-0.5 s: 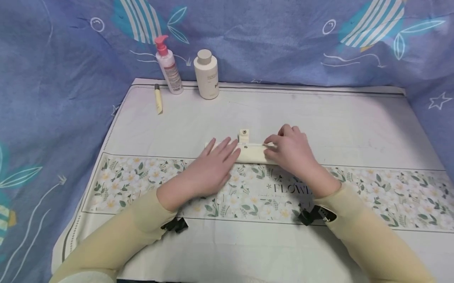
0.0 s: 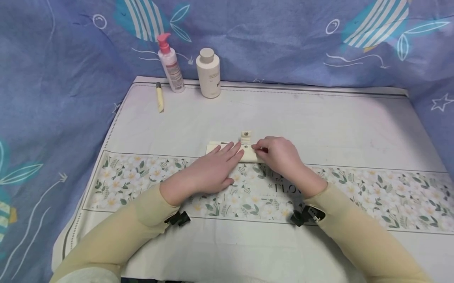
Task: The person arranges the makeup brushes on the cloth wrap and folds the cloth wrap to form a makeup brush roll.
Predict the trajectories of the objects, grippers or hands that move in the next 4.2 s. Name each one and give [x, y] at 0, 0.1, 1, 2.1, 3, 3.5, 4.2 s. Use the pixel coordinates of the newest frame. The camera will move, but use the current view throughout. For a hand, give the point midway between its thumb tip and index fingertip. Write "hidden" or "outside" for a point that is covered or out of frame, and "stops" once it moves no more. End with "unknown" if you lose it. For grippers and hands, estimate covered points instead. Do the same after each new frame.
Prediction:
left hand: [239, 167] [239, 167] [241, 168] [227, 147] [237, 150] [241, 164] unknown
right hand: [255, 150] [255, 150] [248, 146] [256, 147] [259, 143] [250, 134] [248, 143]

